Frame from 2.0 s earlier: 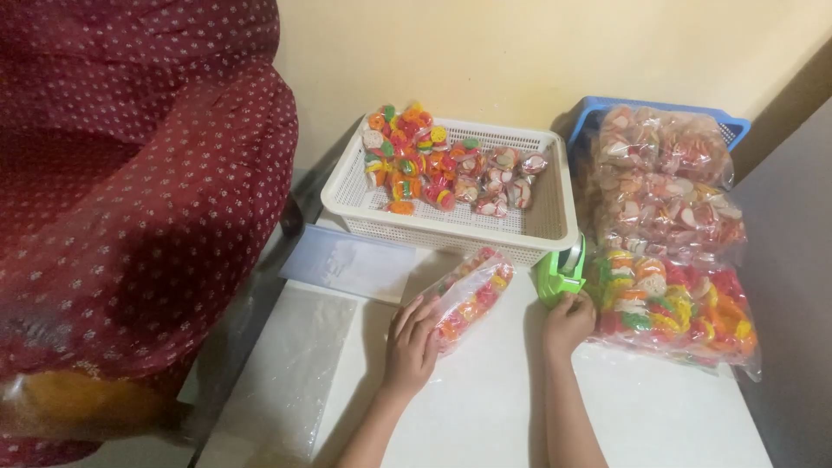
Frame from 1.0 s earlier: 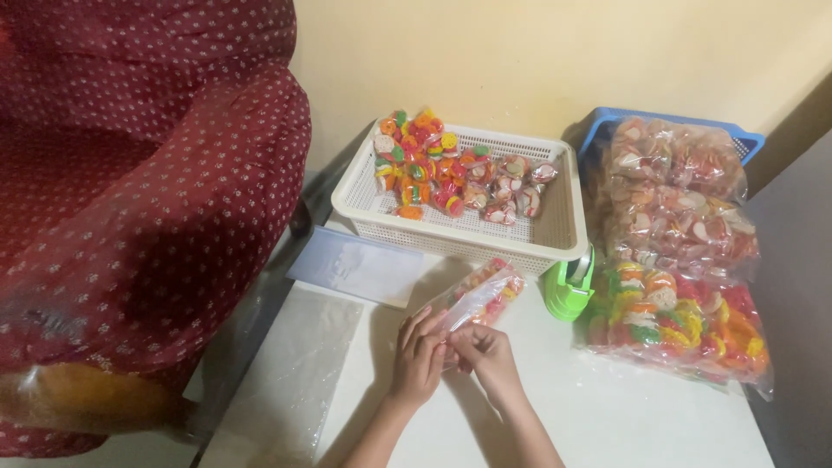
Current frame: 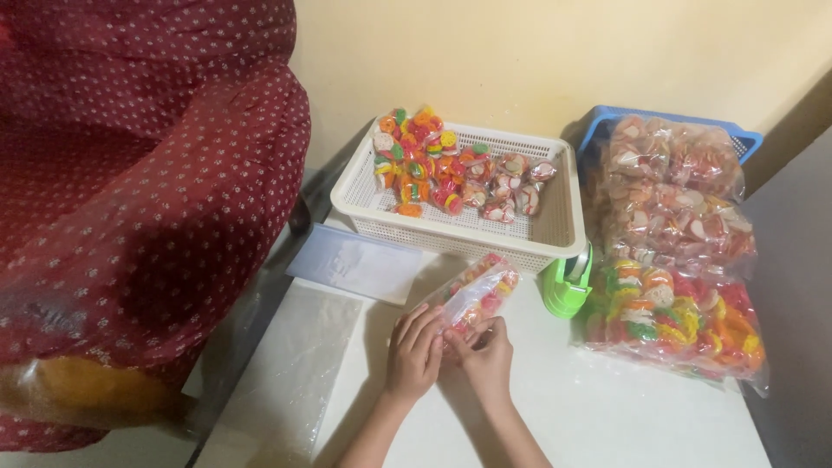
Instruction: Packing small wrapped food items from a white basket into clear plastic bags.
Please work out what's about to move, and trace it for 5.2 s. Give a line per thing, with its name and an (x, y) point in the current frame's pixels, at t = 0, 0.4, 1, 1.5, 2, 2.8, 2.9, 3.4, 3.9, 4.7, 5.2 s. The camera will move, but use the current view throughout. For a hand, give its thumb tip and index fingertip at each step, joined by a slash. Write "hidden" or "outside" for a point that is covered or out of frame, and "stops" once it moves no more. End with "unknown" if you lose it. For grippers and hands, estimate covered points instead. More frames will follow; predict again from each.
clear bag filled with colorful snack packets: (473, 303) (460, 328) (470, 336) (468, 337) (466, 338) (471, 338) (470, 339) (470, 340) (469, 335) (480, 353) (475, 349)
left hand: (436, 336)/(444, 320) (422, 323)/(440, 330) (440, 320)/(445, 293) (437, 329)/(442, 296) (440, 330)/(445, 298) (454, 311)/(451, 281) (455, 311)/(456, 279) (459, 314)/(458, 281) (448, 318)/(447, 285) (452, 315)/(451, 300) (473, 330)/(472, 302)
right hand: (448, 332)/(476, 335) (501, 322)/(501, 325) (495, 313)/(507, 286) (502, 328)/(509, 297) (489, 325)/(498, 297) (499, 319)/(504, 292) (493, 320)/(499, 291) (495, 323)/(497, 293) (498, 330)/(500, 298) (516, 326)/(512, 312) (471, 349)/(475, 310)

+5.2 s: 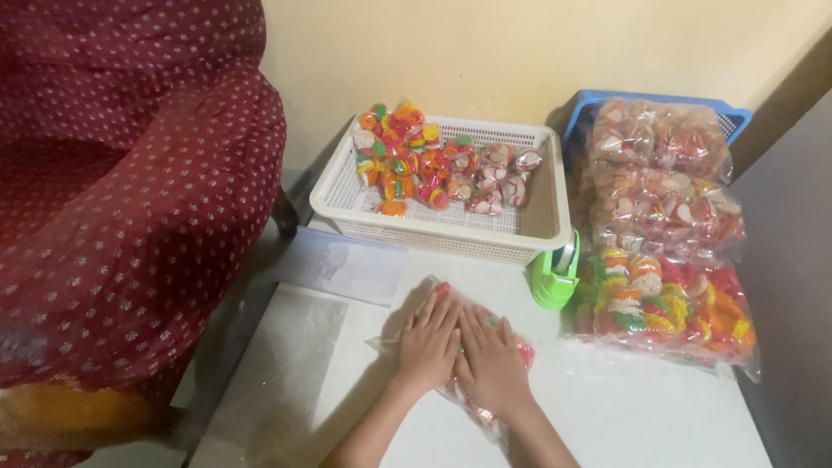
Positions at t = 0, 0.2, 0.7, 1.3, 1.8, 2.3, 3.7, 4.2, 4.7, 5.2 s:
clear bag filled with colorful snack packets: (462, 351) (467, 330) (468, 329) (473, 349) (471, 329) (474, 329) (477, 332) (492, 340) stops
left hand: (459, 331)/(459, 303) (433, 317)/(439, 289) (405, 356)/(409, 351) (406, 366)/(409, 375) (453, 325)/(449, 296) (466, 326)/(471, 292) (422, 298)/(418, 287) (468, 325)/(467, 290) (440, 338)/(438, 305) (469, 330)/(464, 295)
right hand: (456, 351)/(460, 312) (489, 327)/(501, 297) (527, 389)/(528, 377) (541, 391)/(536, 386) (518, 335)/(530, 308) (488, 327)/(500, 292) (511, 315)/(499, 295) (526, 315)/(501, 288) (530, 326)/(517, 298) (534, 362)/(537, 314)

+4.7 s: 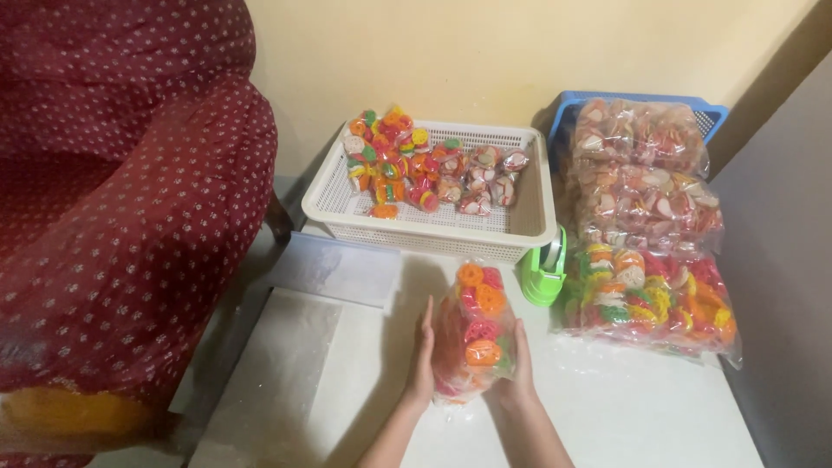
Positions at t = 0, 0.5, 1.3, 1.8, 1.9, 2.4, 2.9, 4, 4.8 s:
clear bag filled with colorful snack packets: (473, 330) (477, 329) (463, 343) (466, 348) (485, 340) (686, 274) (676, 275) (651, 257) (651, 257)
left hand: (430, 331)/(429, 300) (457, 322)/(452, 289) (460, 339)/(462, 310) (427, 339)/(418, 314) (444, 332)/(431, 306) (659, 260)/(626, 228) (640, 348)/(605, 277) (606, 347)/(577, 305) (527, 334)/(507, 291)
right hand: (516, 315)/(504, 290) (518, 348)/(520, 302) (475, 338)/(476, 306) (519, 339)/(519, 313) (547, 337)/(551, 310) (767, 275)/(765, 261) (788, 314)/(786, 288) (761, 352)/(764, 343) (618, 322)/(640, 331)

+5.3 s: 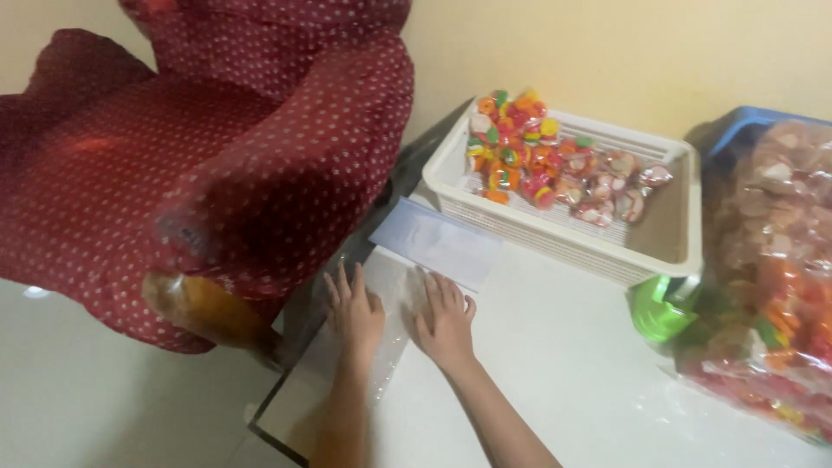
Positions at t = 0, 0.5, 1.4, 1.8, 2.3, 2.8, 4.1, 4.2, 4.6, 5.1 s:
clear plastic bag: (358, 338) (375, 330) (384, 338) (463, 345) (470, 353) (512, 369) (510, 338) (501, 340) (505, 352) (545, 381)
left hand: (374, 297)/(363, 267) (380, 304)/(381, 286) (392, 296)/(406, 296) (473, 323)/(483, 317) (417, 327)/(434, 309) (435, 334)/(456, 315) (528, 405)/(511, 378) (528, 392)/(510, 370) (538, 381)/(516, 380) (559, 405)/(571, 363)
right hand: (419, 312)/(427, 281) (418, 320)/(419, 320) (460, 302)/(454, 305) (526, 292)/(506, 293) (556, 350)/(544, 336) (639, 375)/(630, 365) (576, 309)/(570, 299) (560, 341)/(552, 326) (570, 408)/(555, 364) (631, 373)/(648, 381)

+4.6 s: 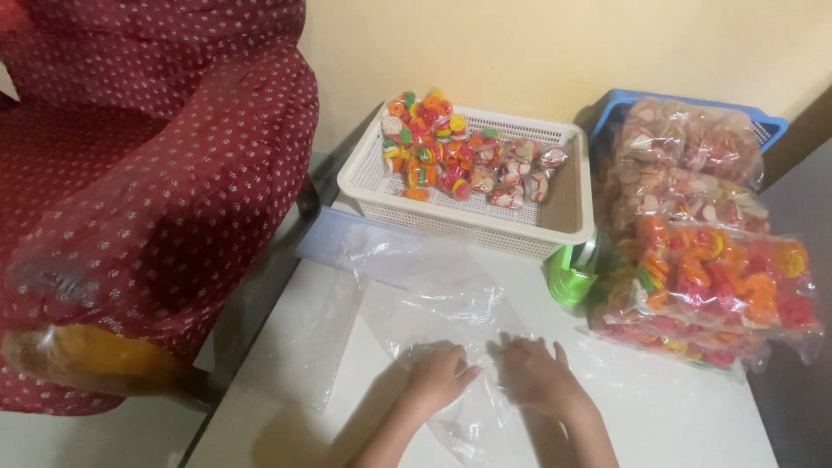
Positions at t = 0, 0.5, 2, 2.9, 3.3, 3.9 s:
clear plastic bag: (442, 344) (481, 365) (479, 363) (458, 380) (461, 378) (455, 367)
left hand: (478, 367)/(458, 369) (498, 385)/(504, 343) (542, 409)/(558, 395) (507, 394)/(520, 374) (521, 409)/(536, 383) (469, 348)/(478, 321)
right hand: (507, 386)/(490, 347) (555, 342)/(571, 346) (485, 453)/(475, 437) (484, 456)/(472, 398) (496, 375)/(485, 356) (453, 359)/(447, 345)

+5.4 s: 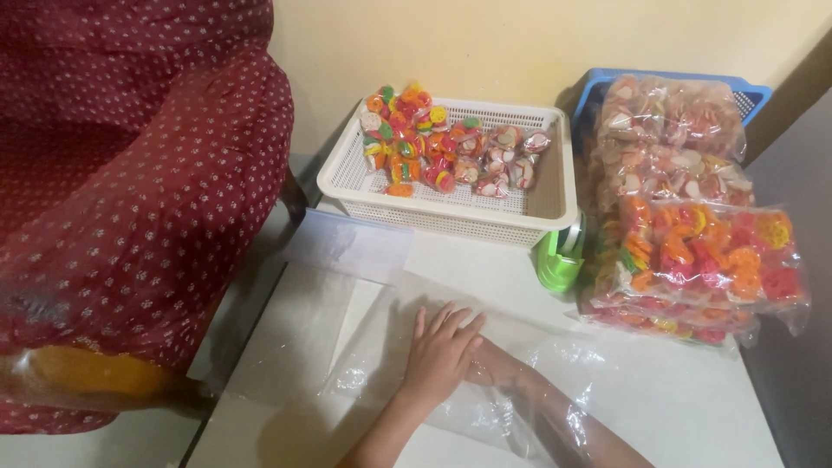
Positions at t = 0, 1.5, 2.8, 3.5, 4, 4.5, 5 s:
clear plastic bag: (462, 367) (451, 349) (451, 349) (455, 351) (454, 356) (451, 358) (456, 363)
small red and yellow snack packet: (438, 177) (438, 177) (449, 182) (636, 321) (526, 362) (493, 384) (473, 376)
left hand: (478, 339)/(483, 317) (463, 235)/(472, 235) (445, 188)/(458, 181) (529, 372)/(526, 318) (516, 399)/(517, 336) (521, 402)/(522, 343) (462, 250)/(470, 239)
right hand: (449, 365)/(444, 353) (537, 250)/(529, 248) (448, 197)/(453, 176) (625, 325)/(643, 304) (529, 363)/(524, 334) (560, 351)/(541, 334) (542, 257)/(537, 255)

